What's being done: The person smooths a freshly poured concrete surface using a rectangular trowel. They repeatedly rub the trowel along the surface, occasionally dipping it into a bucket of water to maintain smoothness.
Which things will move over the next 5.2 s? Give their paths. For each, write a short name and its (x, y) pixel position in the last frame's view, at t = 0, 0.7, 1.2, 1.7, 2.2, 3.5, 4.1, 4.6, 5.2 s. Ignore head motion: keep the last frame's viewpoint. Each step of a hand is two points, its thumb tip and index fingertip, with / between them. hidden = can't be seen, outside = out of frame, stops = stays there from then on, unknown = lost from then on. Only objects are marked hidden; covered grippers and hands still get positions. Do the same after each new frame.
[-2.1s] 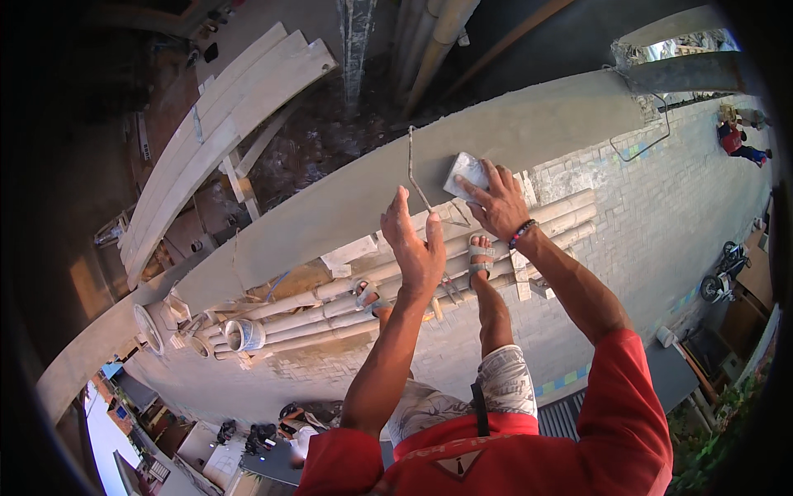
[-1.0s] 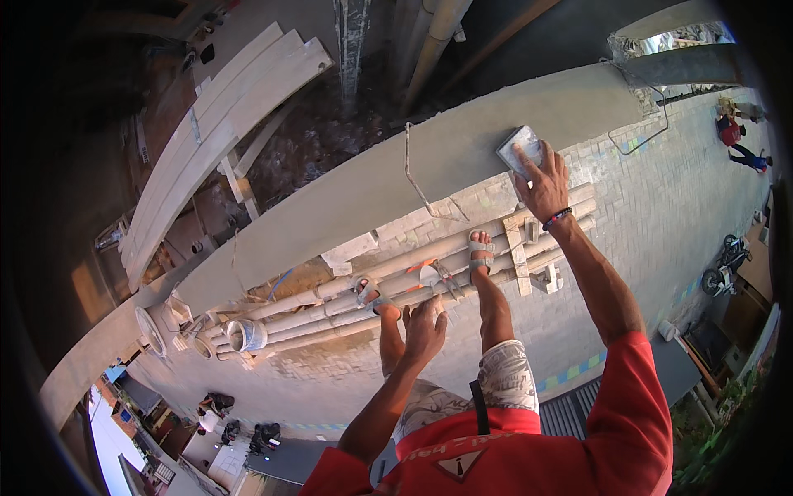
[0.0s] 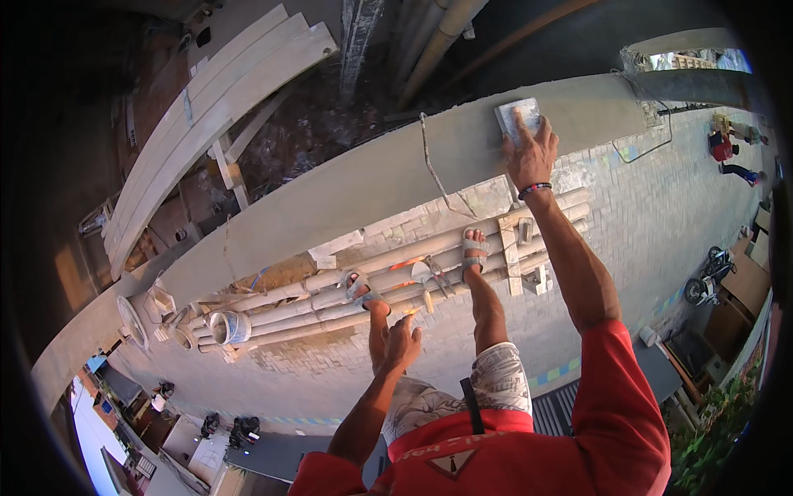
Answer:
small rectangular white trowel block: (519, 122) (528, 118) (567, 102) (500, 128) (539, 87) (567, 137) (609, 98) (569, 77) (552, 127)
left hand: (419, 329)/(411, 315) (416, 330)/(411, 316) (519, 234)/(511, 197) (474, 136)/(450, 110) (493, 134)/(467, 108) unknown
right hand: (505, 149)/(507, 119) (511, 143)/(515, 113) (548, 125)/(555, 99) (510, 150)/(504, 123) (528, 123)/(528, 91) (563, 158)/(564, 132) (591, 111)/(602, 90) (559, 102)/(565, 79) (552, 146)/(555, 121)

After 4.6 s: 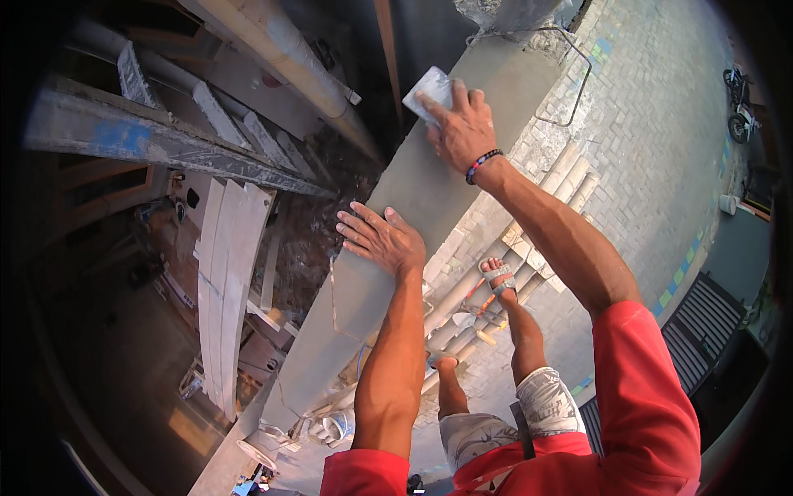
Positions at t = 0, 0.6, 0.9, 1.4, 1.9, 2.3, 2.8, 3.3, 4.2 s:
small rectangular white trowel block: (430, 97) (451, 168) (460, 113) (447, 156) (435, 186) (546, 73) (502, 68) (478, 91) (427, 188)
right hand: (443, 132)/(426, 105) (467, 185)/(447, 163) (477, 147)/(464, 116) (462, 183)/(447, 154) (450, 213)/(435, 185) (522, 92)/(541, 66) (483, 98)/(490, 64) (478, 130)/(468, 94) (448, 213)/(423, 185)

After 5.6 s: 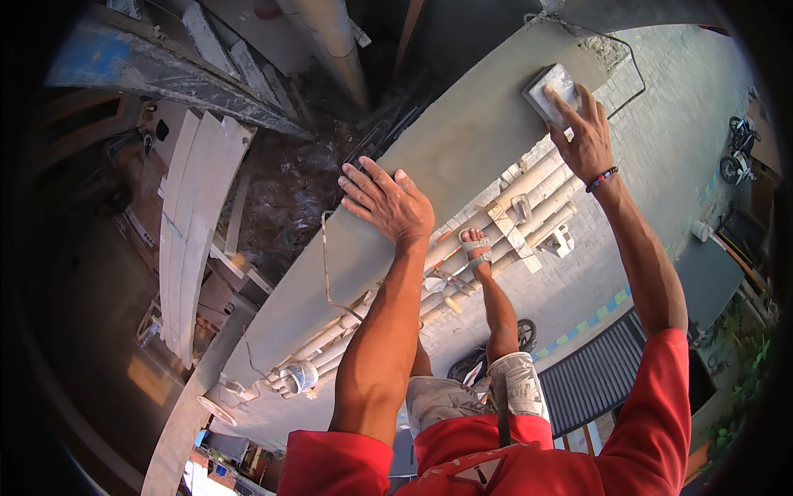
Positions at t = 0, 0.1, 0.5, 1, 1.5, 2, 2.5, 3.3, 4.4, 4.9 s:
small rectangular white trowel block: (553, 95) (529, 76) (554, 88) (529, 67) (590, 68) (597, 74) (569, 112) (483, 69) (409, 224) (416, 205)
left hand: (398, 173)/(360, 160) (398, 172)/(361, 158) (395, 172)/(358, 160) (390, 173)/(353, 161) (387, 172)/(351, 160) (387, 172)/(351, 159) (388, 176)/(352, 163) (397, 174)/(360, 159) (492, 325)/(482, 298) (405, 332)/(375, 319)
right hand: (550, 127)/(537, 93) (523, 120)/(512, 84) (534, 121)/(535, 84) (515, 108)/(518, 72) (567, 82)/(590, 62) (564, 76)/(591, 59) (541, 124)/(570, 97) (491, 110)/(481, 70) (437, 231)/(404, 216) (432, 218)/(401, 199)

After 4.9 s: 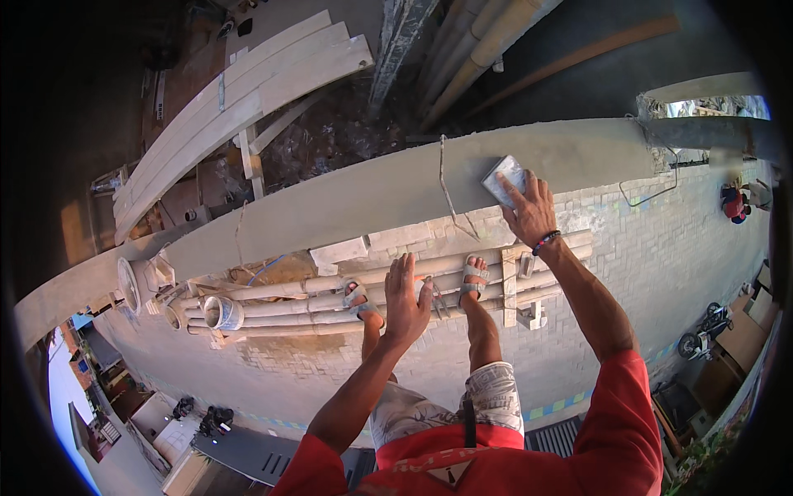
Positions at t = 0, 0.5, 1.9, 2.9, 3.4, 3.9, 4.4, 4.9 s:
small rectangular white trowel block: (506, 181) (536, 143) (613, 143) (533, 376) (535, 335) (458, 193) (427, 210) (461, 204)
left hand: (428, 285)/(410, 256) (450, 270)/(427, 239) (552, 264)/(541, 216) (634, 183)/(638, 153) (482, 314)/(479, 291) (338, 356)/(332, 350) (323, 371)/(324, 367) (320, 363)/(323, 359)
right hand: (507, 201)/(502, 168) (515, 167)/(523, 135) (596, 163)/(609, 140) (529, 381)/(534, 373) (529, 348)/(540, 329) (443, 215)/(463, 183) (426, 225)/(432, 194) (445, 222)/(459, 193)

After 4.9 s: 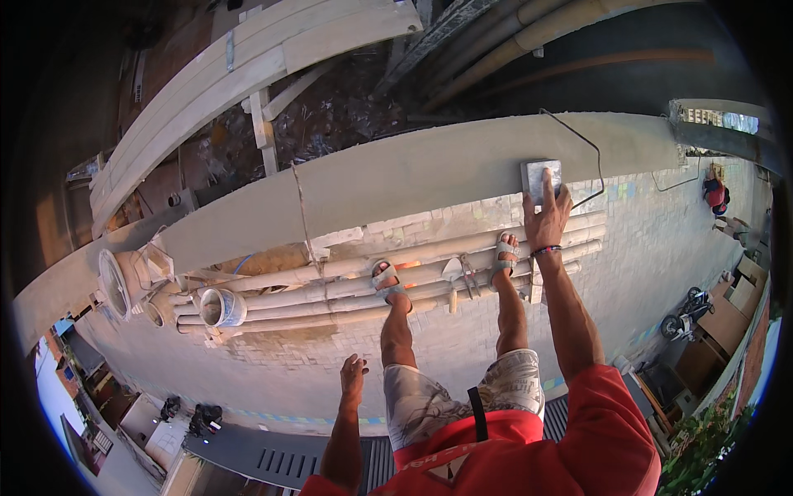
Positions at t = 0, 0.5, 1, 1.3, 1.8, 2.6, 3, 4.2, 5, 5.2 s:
small rectangular white trowel block: (541, 180) (539, 188) (485, 186) (415, 195) (501, 182) (300, 222) (539, 190) (314, 207) (390, 198) (566, 173)
bent metal rod clamp: (304, 217) (304, 217) (304, 217) (304, 199) (271, 203) (258, 206) (254, 208) (250, 213) stops
left hand: (358, 359)/(357, 354) (349, 348)/(348, 342) (334, 303)/(303, 287) (343, 235)/(305, 205) (287, 229)/(280, 204) (265, 231)/(266, 205) (265, 234)/(262, 207) (312, 326)/(304, 311) (340, 327)/(334, 312) (343, 336)/(337, 322)
right hand: (522, 196)/(541, 168) (507, 204)/(528, 177) (471, 208)/(485, 179) (407, 217)/(418, 185) (476, 199)/(497, 174) (308, 246)/(291, 220) (513, 200)/(535, 180) (324, 237)/(311, 208) (397, 228)/(391, 198) (547, 180)/(568, 166)

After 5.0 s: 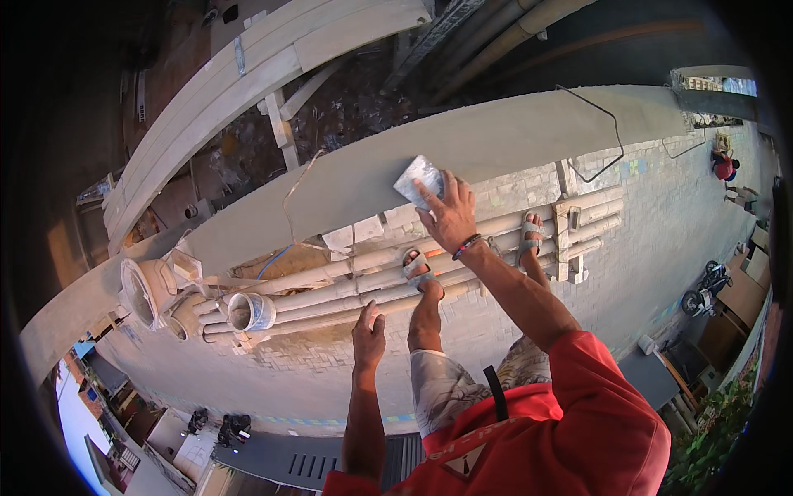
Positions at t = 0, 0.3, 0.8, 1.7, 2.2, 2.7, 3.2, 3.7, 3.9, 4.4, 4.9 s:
small rectangular white trowel block: (420, 181) (580, 144) (570, 144) (553, 120) (578, 132) (543, 134) (557, 123) (503, 120) (562, 137) (533, 133) (480, 118)
left hand: (379, 317)/(371, 303) (381, 326)/(373, 313) (380, 321)/(372, 307) (396, 313)/(389, 301) (399, 310)/(390, 298) (398, 312)/(390, 299) (398, 316)/(391, 304) (397, 312)/(391, 301) (397, 317)/(390, 306) (414, 301)/(407, 289) (425, 296)/(418, 285)
right hand: (429, 210)/(422, 180) (564, 153)/(582, 137) (550, 154)/(571, 135) (537, 136)/(555, 112) (562, 142)/(580, 124) (535, 155)/(545, 127) (543, 140)/(557, 115) (499, 146)/(503, 114) (551, 152)/(562, 127) (524, 155)/(535, 124) (483, 147)/(480, 113)

